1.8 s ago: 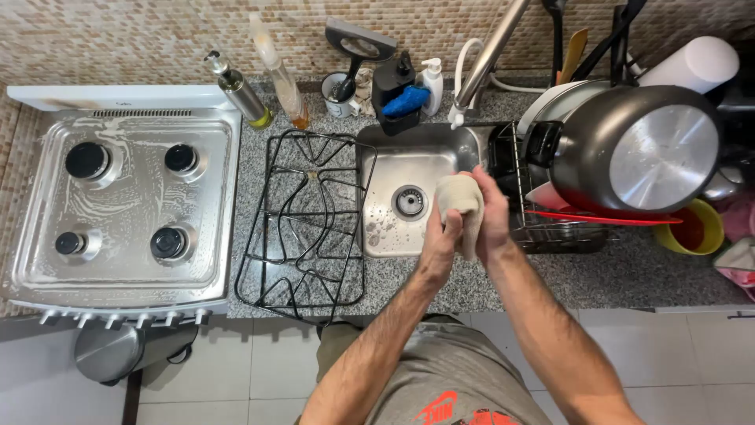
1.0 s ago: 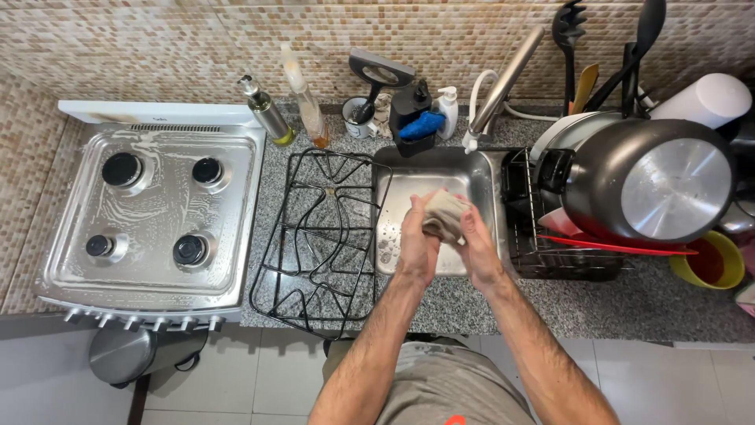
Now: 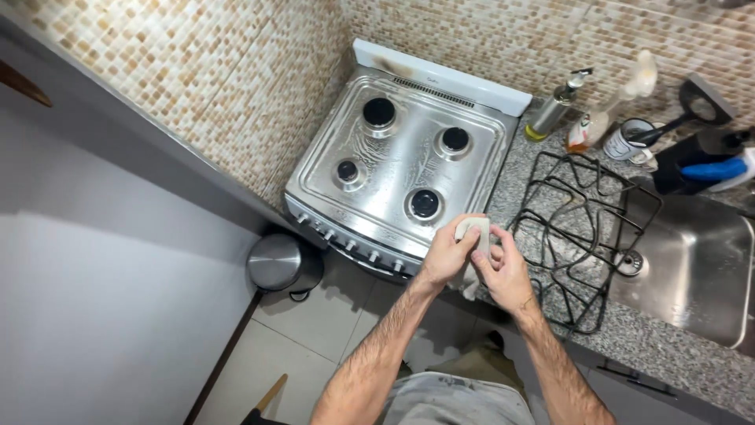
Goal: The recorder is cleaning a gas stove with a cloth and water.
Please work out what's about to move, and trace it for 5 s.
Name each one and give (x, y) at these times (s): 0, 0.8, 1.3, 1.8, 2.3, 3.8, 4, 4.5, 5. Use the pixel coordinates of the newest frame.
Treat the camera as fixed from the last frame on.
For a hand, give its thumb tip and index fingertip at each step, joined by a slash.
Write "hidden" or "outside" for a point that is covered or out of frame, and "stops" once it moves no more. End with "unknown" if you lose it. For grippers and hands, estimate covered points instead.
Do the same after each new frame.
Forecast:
off-white cleaning cloth: (474, 240) (332, 49) (335, 78) (298, 121) (270, 176) (415, 241) (447, 243) (411, 245) (336, 246)
left hand: (483, 230)/(486, 218) (312, 186)/(315, 176) (302, 223)/(311, 216) (267, 219)/(277, 213) (268, 239)/(276, 232) (325, 249)/(333, 245) (340, 251)/(348, 248) (377, 232)/(403, 235) (290, 222)/(337, 227)
right hand: (476, 254)/(491, 229) (346, 54)/(341, 38) (347, 87)/(335, 78) (303, 126)/(299, 119) (276, 174)/(270, 172) (418, 240)/(414, 246) (445, 246)/(440, 255) (425, 242)/(433, 220) (327, 271)/(341, 229)

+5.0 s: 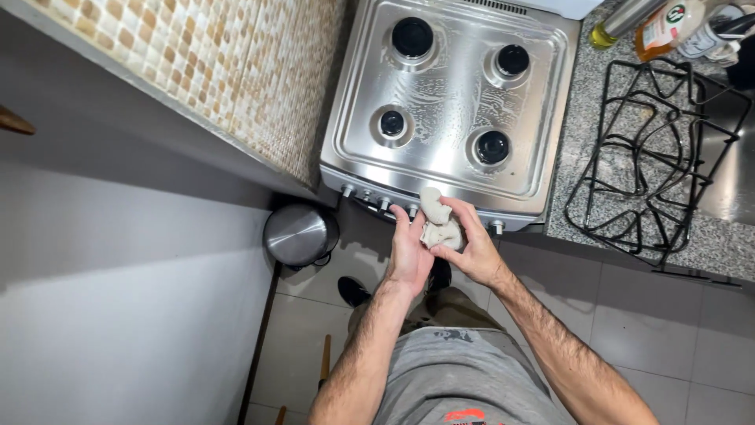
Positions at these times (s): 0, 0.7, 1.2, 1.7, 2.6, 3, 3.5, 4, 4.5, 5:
off-white cleaning cloth: (438, 222) (305, 184) (416, 222) (385, 217) (340, 200) (354, 197) (368, 201) (419, 215) (515, 250) (563, 274)
left hand: (385, 201)/(428, 196) (247, 274)/(289, 261) (264, 265)/(301, 261) (327, 250)/(339, 245) (341, 200)/(327, 189) (353, 198)/(346, 186) (366, 196)/(359, 188) (417, 211)/(407, 204) (517, 245)/(507, 234) (567, 266)/(567, 253)
right hand: (428, 252)/(439, 199) (308, 193)/(303, 184) (423, 233)/(418, 218) (383, 226)/(390, 208) (394, 262)/(395, 245) (451, 305)/(453, 291) (454, 311)/(458, 298) (518, 306)/(519, 291) (586, 341)/(585, 325) (566, 284)/(563, 266)

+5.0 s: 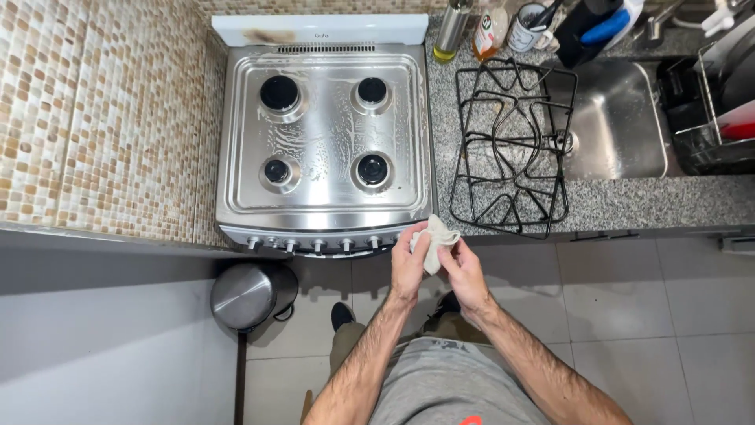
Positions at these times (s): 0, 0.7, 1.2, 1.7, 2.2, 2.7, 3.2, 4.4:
off-white cleaning cloth: (435, 242) (372, 44) (370, 82) (389, 142) (409, 201) (350, 254) (386, 251) (248, 207)
left hand: (430, 234)/(431, 223) (370, 227)/(368, 210) (356, 250)/(356, 239) (316, 256)/(321, 244) (296, 269)/(304, 260) (326, 283)/(331, 273) (372, 265)/(374, 249) (253, 213)/(247, 208)
right hand: (440, 250)/(440, 235) (383, 45)/(374, 33) (378, 80)/(372, 81) (387, 140)/(384, 134) (403, 196)/(400, 187) (354, 238)/(348, 237) (404, 251)/(401, 241) (380, 281)/(379, 265)

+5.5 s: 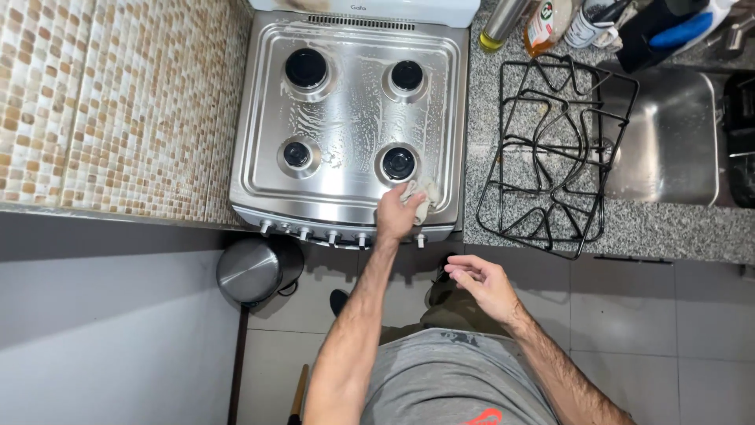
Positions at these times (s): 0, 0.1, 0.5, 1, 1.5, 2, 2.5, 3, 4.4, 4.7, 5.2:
off-white cleaning cloth: (421, 196) (414, 204) (407, 216) (513, 195) (709, 146) outside outside outside outside outside (737, 106)
metal faucet handle: (719, 36) (719, 36) (719, 36) (719, 36) (719, 36) (718, 63) (750, 43) outside stops
left hand: (429, 197)/(414, 187) (415, 199)/(411, 191) (400, 228)/(395, 207) (494, 186)/(496, 176) outside outside outside outside outside outside outside
right hand: (456, 273)/(450, 259) (454, 253)/(449, 236) (423, 226)/(427, 199) (511, 217)/(535, 190) (673, 186)/(697, 174) (747, 73)/(754, 41) (721, 53)/(721, 34) (752, 111)/(753, 95) (702, 94)/(694, 116) (681, 111)/(676, 128) (727, 103)/(703, 111)

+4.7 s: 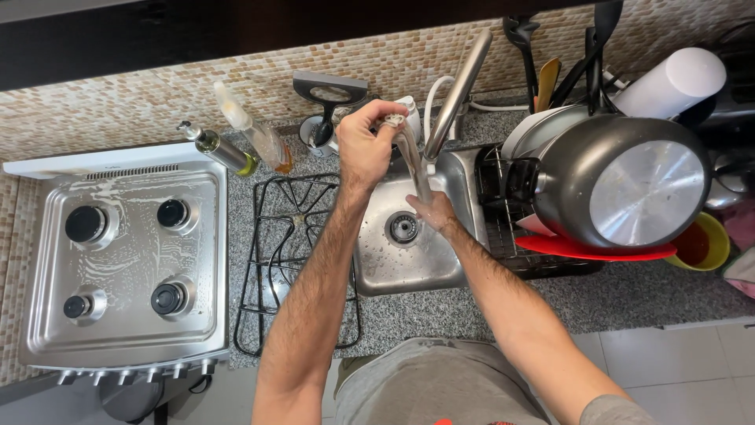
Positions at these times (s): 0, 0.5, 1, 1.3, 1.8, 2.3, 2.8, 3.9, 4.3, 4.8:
off-white cleaning cloth: (412, 159) (418, 197) (429, 199) (420, 199) (425, 195) (409, 197) (418, 218) (417, 240) (415, 219) (439, 240)
left hand: (399, 127)/(404, 112) (415, 183)/(421, 174) (422, 202)/(426, 188) (420, 198)/(424, 188) (420, 191)/(427, 176) (405, 187)/(401, 177) (407, 233)/(399, 193) (402, 260)/(398, 254) (399, 231)/(393, 192) (428, 215)/(420, 224)
right hand: (407, 197)/(418, 209) (425, 189)/(414, 198) (437, 197)/(428, 200) (432, 150)/(428, 145) (424, 167)/(411, 179) (414, 200)/(416, 220) (418, 196)/(417, 221) (419, 249)/(425, 238) (433, 211)/(430, 235) (436, 222)/(438, 243)

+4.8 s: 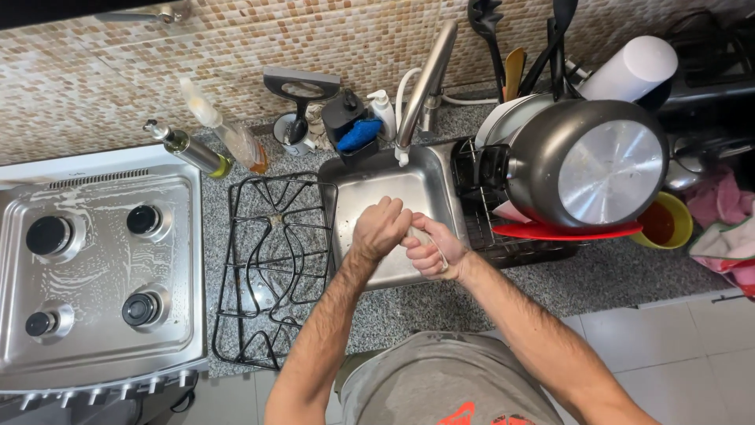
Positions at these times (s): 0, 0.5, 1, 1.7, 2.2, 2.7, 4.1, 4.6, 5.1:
off-white cleaning cloth: (419, 237) (404, 228) (397, 234) (397, 201) (416, 234) (403, 222) (417, 233) (411, 220) (399, 222)
left hand: (406, 213)/(399, 223) (392, 233)/(388, 240) (395, 255)/(385, 252) (382, 223)/(375, 186) (416, 215)/(409, 212) (394, 227)/(390, 232) (407, 211)/(418, 206) (406, 214)/(397, 223) (407, 230)/(401, 237)
right hand: (415, 220)/(418, 240) (405, 224)/(420, 238) (397, 244)/(397, 225) (413, 208)/(401, 209) (414, 220)/(416, 243) (401, 218)/(420, 228) (415, 206)/(426, 240) (409, 201)/(414, 240) (392, 222)/(405, 216)

